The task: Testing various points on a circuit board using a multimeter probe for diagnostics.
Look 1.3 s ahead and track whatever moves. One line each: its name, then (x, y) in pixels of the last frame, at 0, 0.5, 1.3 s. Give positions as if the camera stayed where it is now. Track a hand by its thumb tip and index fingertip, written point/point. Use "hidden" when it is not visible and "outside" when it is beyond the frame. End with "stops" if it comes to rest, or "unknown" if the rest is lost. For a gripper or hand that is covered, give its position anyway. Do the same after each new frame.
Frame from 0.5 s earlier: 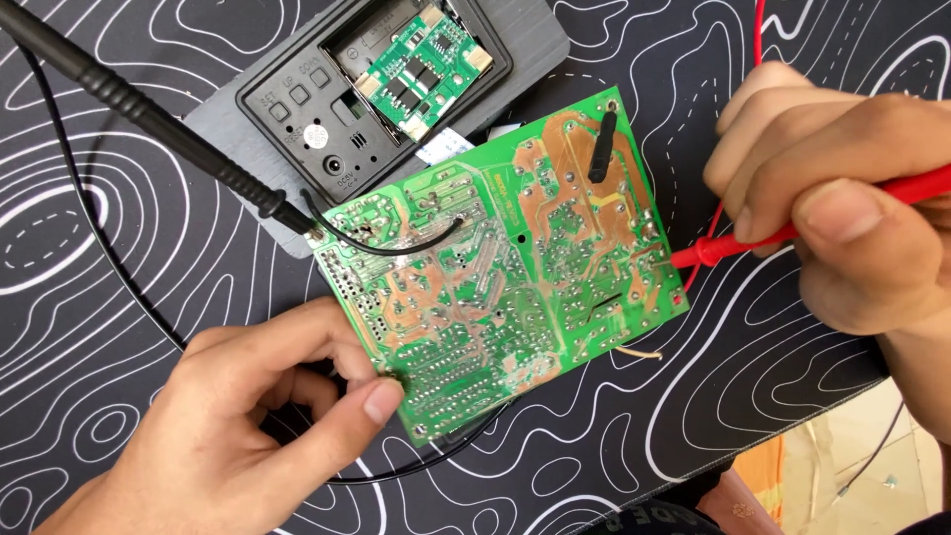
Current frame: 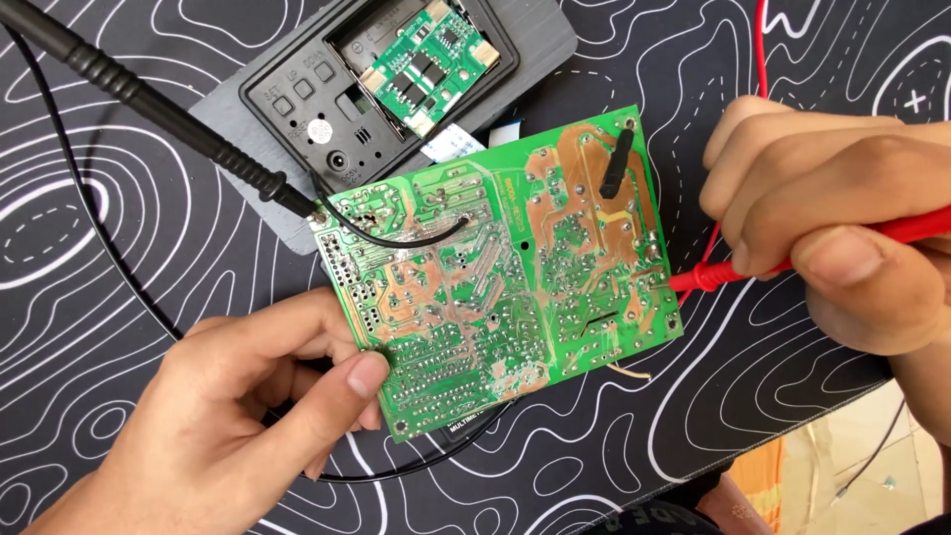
red multimeter probe: (802, 256) (678, 256) (661, 207)
left hand: (377, 369)/(365, 412) (374, 374)/(358, 419) (324, 357)/(338, 397)
right hand: (818, 238)/(751, 252) (695, 274)/(639, 241) (687, 223)/(659, 174)

